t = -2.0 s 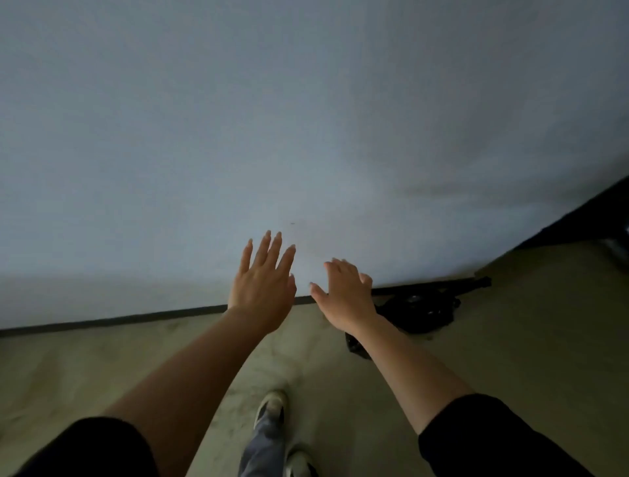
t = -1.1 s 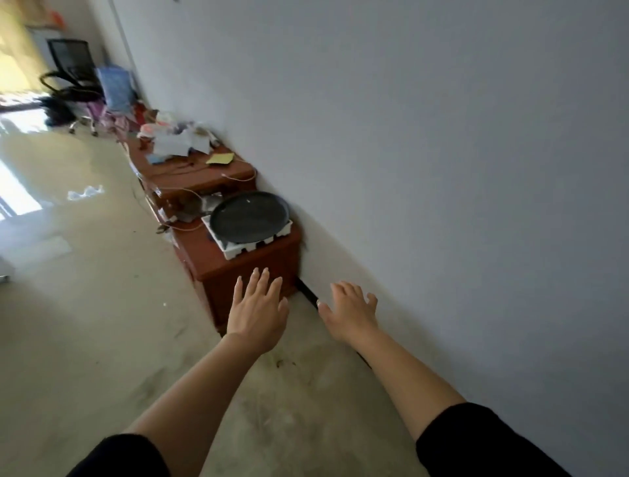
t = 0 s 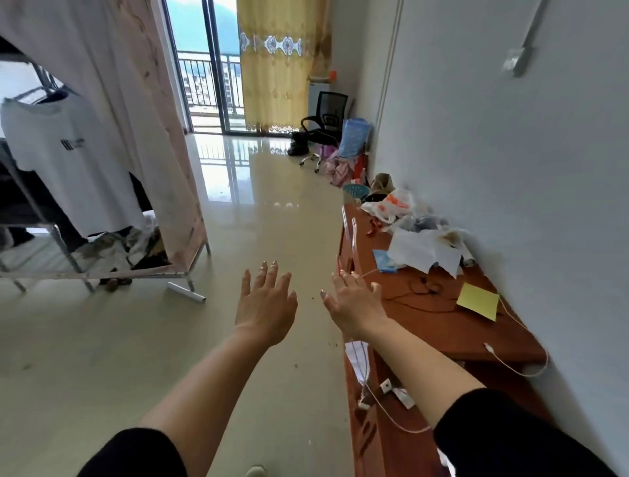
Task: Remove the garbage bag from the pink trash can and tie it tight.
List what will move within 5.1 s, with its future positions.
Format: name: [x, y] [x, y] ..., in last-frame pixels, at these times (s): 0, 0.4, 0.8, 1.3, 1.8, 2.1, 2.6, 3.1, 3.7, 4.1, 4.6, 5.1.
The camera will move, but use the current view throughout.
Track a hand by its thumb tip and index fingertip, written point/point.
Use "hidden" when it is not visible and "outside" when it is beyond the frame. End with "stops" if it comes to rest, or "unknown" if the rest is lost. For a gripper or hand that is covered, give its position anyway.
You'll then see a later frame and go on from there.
left hand: [294, 287]/[288, 265] [254, 179]/[251, 169] [260, 147]/[258, 143] [253, 121]/[250, 118] [229, 104]/[227, 102] [216, 99]/[213, 98] [190, 90]/[186, 89] [160, 82]/[157, 81] [139, 78]/[135, 78] [122, 79]/[118, 79] [109, 80]/[105, 80] [108, 102]/[104, 103]
right hand: [323, 289]/[333, 272] [276, 183]/[285, 178] [278, 150]/[285, 147] [266, 124]/[270, 122] [239, 104]/[241, 103] [226, 98]/[228, 98] [198, 91]/[199, 91] [168, 82]/[169, 82] [146, 78]/[147, 78] [129, 79]/[129, 79] [116, 82]/[115, 82] [113, 102]/[113, 103]

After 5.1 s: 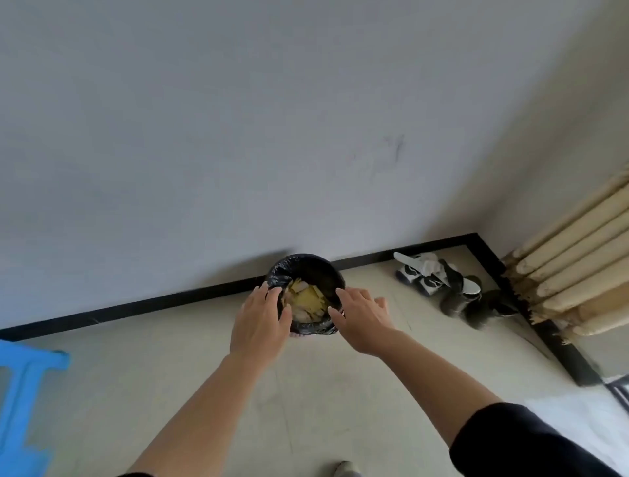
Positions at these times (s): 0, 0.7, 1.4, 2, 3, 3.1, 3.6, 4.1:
left hand: [287, 301]/[277, 282] [280, 300]/[262, 289] [278, 307]/[268, 309] [281, 305]/[273, 295] [295, 310]/[278, 292] [293, 313]/[265, 300] [283, 313]/[268, 303] [286, 313]/[275, 300]
right hand: [331, 304]/[338, 287] [333, 297]/[345, 290] [341, 292]/[346, 295] [349, 299]/[345, 300] [326, 282]/[333, 289] [330, 271]/[340, 269] [340, 276]/[336, 278] [343, 275]/[339, 276]

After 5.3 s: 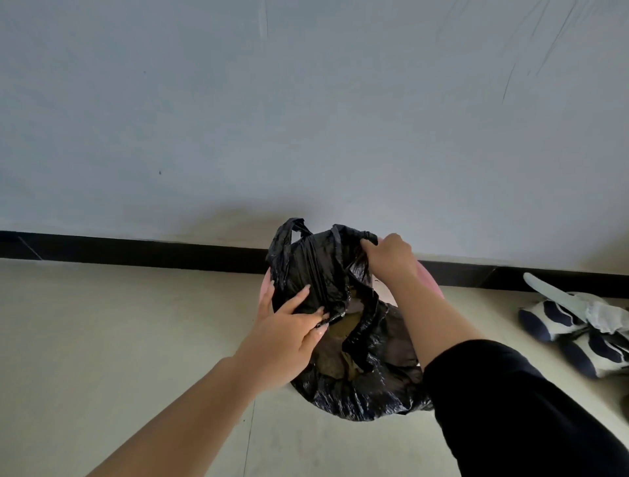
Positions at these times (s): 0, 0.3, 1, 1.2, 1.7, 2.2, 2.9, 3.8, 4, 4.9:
black garbage bag: [346, 325] [346, 322] [346, 323] [344, 316] [353, 310] [356, 302] [328, 261] [38, 366] [25, 385] [94, 336]
left hand: [324, 322]/[328, 322] [330, 326]/[333, 321] [324, 310]/[317, 331] [329, 322]/[325, 318] [318, 316]/[309, 327] [334, 308]/[329, 295] [260, 174]/[255, 179] outside outside [22, 330]/[15, 326]
right hand: [366, 239]/[379, 257] [363, 241]/[362, 250] [362, 376]/[362, 333] [372, 399]/[372, 368] [405, 314]/[417, 316] [403, 351]/[408, 348] [423, 187]/[425, 199] [137, 302]/[138, 282] [127, 313]/[137, 299] [180, 269]/[174, 258]

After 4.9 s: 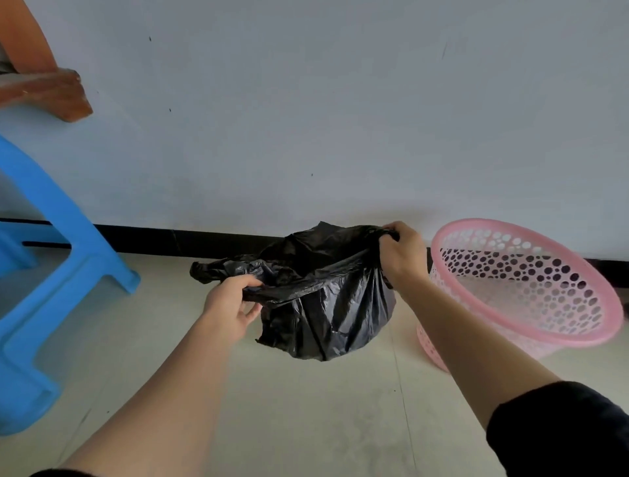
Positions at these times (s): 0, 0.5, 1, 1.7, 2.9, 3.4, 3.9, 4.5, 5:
black garbage bag: [319, 293] [328, 308] [335, 299] [346, 294] [345, 322] [339, 320] [333, 321] [328, 326] [334, 331]
left hand: [262, 288]/[257, 285] [248, 284]/[242, 294] [245, 252]/[249, 260] [286, 151]/[291, 164] [354, 207]/[343, 203] [352, 214]/[363, 215] [334, 217]/[349, 217] [327, 260]/[338, 237] [326, 237]/[314, 231]
right hand: [389, 238]/[377, 231] [397, 271]/[409, 275] [414, 227]/[424, 211] [440, 169]/[429, 183] [384, 177]/[370, 172] [372, 201]/[381, 217] [370, 242]/[375, 251] [336, 266]/[344, 256] [340, 212]/[332, 244]

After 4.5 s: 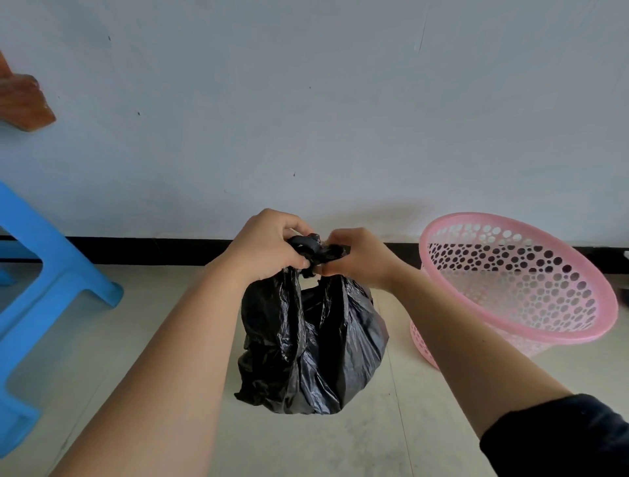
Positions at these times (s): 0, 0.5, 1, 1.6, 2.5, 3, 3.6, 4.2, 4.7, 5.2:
black garbage bag: [311, 336] [317, 342] [318, 340] [314, 332] [320, 334] [321, 341] [316, 334] [315, 337] [321, 338] [324, 340]
left hand: [307, 267]/[317, 241] [305, 242]/[292, 237] [285, 235]/[281, 247] [236, 273]/[237, 288] [268, 280]/[275, 292] [256, 300]/[259, 313] [298, 257]/[304, 275] [307, 299]/[291, 291] [334, 317]/[325, 300] [324, 300]/[312, 322]
right hand: [317, 272]/[325, 261] [317, 215]/[313, 248] [339, 241]/[349, 256] [383, 262]/[377, 270] [346, 269]/[346, 279] [373, 298]/[370, 305] [330, 245]/[329, 258] [322, 279]/[321, 282] [305, 238]/[322, 257] [324, 220]/[335, 233]

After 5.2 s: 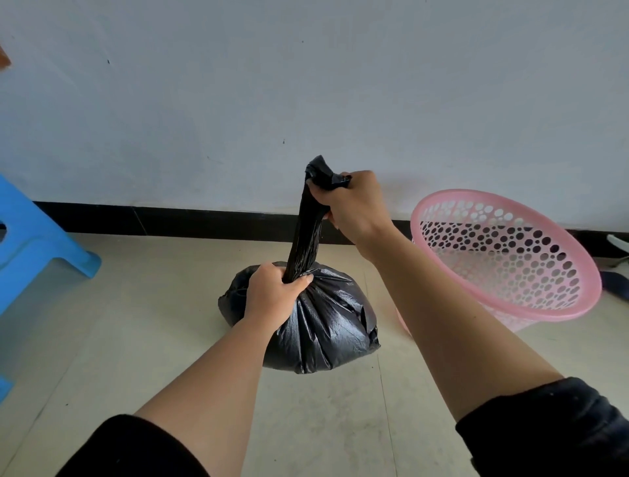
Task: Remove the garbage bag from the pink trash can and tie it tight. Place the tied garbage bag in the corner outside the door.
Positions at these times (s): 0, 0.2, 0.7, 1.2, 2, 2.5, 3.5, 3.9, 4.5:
black garbage bag: [310, 313] [305, 311] [279, 265] hidden hidden hidden hidden hidden hidden
left hand: [310, 273]/[297, 295] [313, 272]/[300, 289] [258, 254]/[248, 231] unknown
right hand: [313, 187]/[325, 202] [315, 181]/[319, 200] [234, 112]/[265, 134] unknown

